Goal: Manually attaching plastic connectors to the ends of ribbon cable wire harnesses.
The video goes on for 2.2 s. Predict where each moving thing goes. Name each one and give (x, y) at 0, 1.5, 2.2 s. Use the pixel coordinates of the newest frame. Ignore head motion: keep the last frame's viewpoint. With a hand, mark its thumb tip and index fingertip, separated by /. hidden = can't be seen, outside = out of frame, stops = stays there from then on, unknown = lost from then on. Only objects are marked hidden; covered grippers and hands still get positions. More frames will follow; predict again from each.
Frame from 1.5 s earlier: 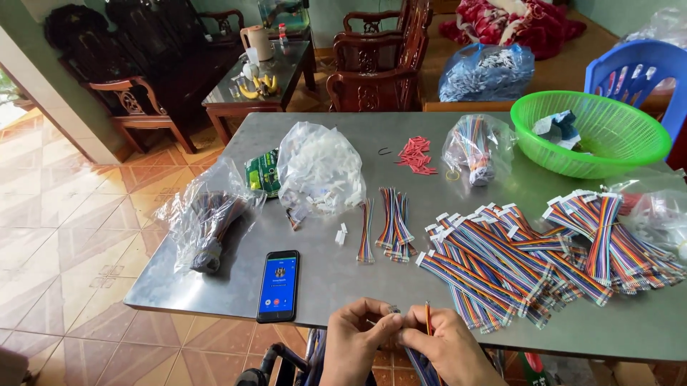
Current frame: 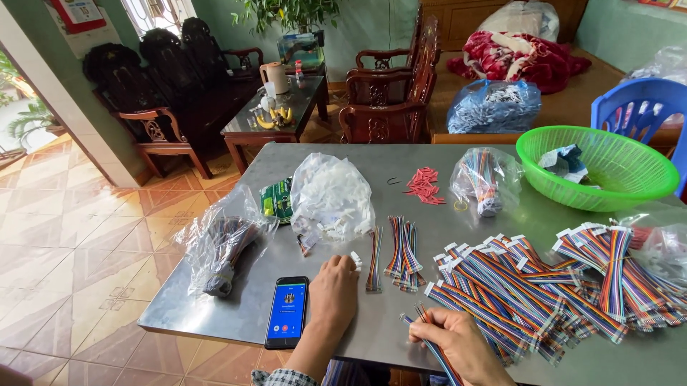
rainbow ribbon cable: (435, 348) (420, 342) (440, 334)
left hand: (356, 273)/(352, 272) (391, 306)/(388, 313) (379, 309)/(383, 293)
right hand: (411, 325)/(413, 336) (393, 315)/(397, 328) (407, 305)/(404, 315)

